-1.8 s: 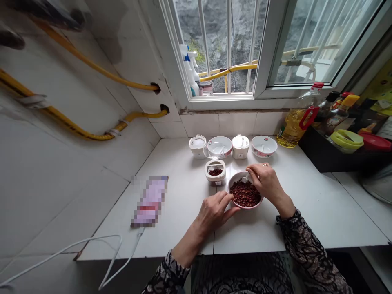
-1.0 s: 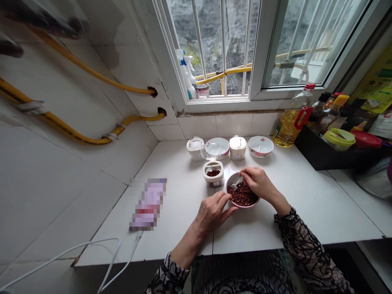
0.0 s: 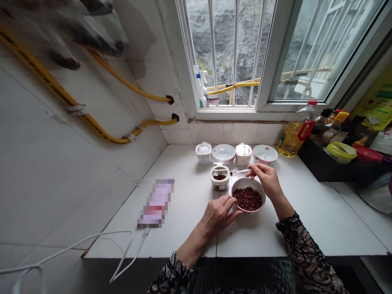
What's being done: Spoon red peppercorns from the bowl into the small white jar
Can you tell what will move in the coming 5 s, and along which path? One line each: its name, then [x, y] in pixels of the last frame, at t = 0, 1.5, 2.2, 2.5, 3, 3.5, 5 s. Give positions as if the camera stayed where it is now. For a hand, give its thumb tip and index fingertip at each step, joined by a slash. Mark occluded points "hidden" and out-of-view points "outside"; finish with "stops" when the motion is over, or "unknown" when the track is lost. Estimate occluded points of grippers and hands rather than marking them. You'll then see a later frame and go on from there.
small white plastic spoon: [239, 172] [244, 188] [246, 185] [245, 183] [230, 173] [245, 183] [228, 173]
right hand: [250, 164]/[247, 168] [252, 179]/[248, 182] [254, 177]/[250, 179] [256, 176]/[251, 177] [240, 173]/[234, 173] [253, 176]/[248, 179] [239, 174]/[233, 173]

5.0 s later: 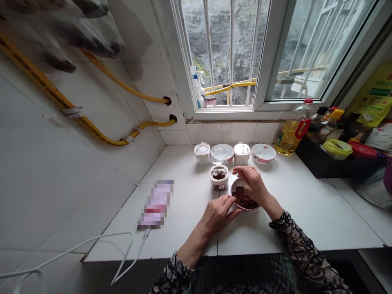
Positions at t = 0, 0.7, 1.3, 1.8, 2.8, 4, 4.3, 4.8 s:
small white plastic spoon: [227, 172] [246, 179] [244, 185] [246, 184] [245, 178] [242, 188] [243, 186] [243, 180]
right hand: [238, 172]/[232, 172] [255, 172]/[251, 173] [251, 176]/[247, 180] [256, 173]/[252, 175] [255, 171]/[252, 172] [248, 178]/[244, 183] [252, 177]/[247, 180] [252, 172]/[249, 174]

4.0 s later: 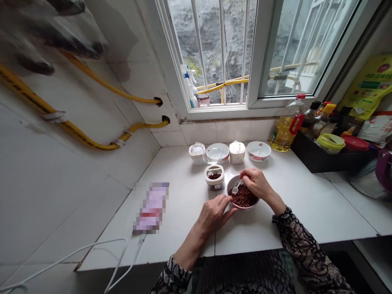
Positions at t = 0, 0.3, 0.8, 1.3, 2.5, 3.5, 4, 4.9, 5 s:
small white plastic spoon: [238, 186] [239, 185] [238, 178] [221, 173] [239, 185] [230, 168] [240, 177] [241, 182] [241, 183]
right hand: [244, 176]/[240, 181] [247, 175]/[242, 178] [248, 170]/[244, 172] [233, 174]/[226, 174] [246, 176]/[242, 179] [242, 165]/[238, 165] [248, 169]/[242, 172] [249, 173]/[245, 176] [249, 173]/[245, 176]

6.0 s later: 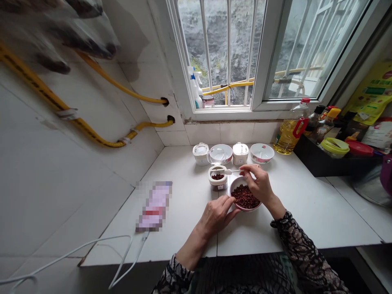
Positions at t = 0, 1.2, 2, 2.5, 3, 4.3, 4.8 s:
small white plastic spoon: [232, 171] [237, 174] [242, 183] [242, 185] [241, 178] [242, 185] [241, 188]
right hand: [245, 171]/[238, 171] [248, 168]/[244, 170] [248, 176]/[244, 180] [251, 175]/[246, 178] [250, 170]/[247, 171] [250, 177]/[246, 180] [248, 179]/[244, 182]

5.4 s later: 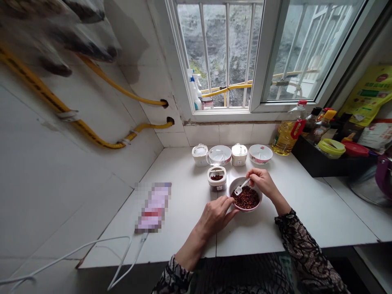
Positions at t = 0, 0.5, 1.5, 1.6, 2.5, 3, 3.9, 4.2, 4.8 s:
small white plastic spoon: [242, 186] [242, 190] [222, 175] [223, 175] [241, 186] [242, 188] [235, 171] [223, 175] [240, 189]
right hand: [250, 178]/[246, 180] [249, 180]/[245, 183] [233, 173]/[228, 175] [233, 174]/[227, 177] [250, 175]/[245, 179] [249, 178]/[245, 182] [247, 166]/[243, 167] [233, 176]/[226, 178] [244, 181]/[239, 185]

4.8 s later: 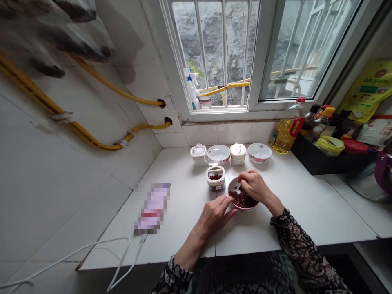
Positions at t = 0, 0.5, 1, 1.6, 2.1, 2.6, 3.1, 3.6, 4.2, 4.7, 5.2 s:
small white plastic spoon: [239, 188] [240, 185] [240, 180] [231, 170] [238, 186] [241, 185] [241, 185] [226, 171] [239, 191] [241, 185] [240, 188]
right hand: [243, 180]/[238, 184] [247, 176]/[243, 180] [248, 171]/[245, 173] [244, 168]/[237, 169] [244, 179]/[239, 183] [248, 176]/[244, 180] [249, 175]/[245, 178] [235, 170]/[230, 170] [243, 180]/[240, 186] [249, 176]/[245, 179] [247, 178]/[243, 181]

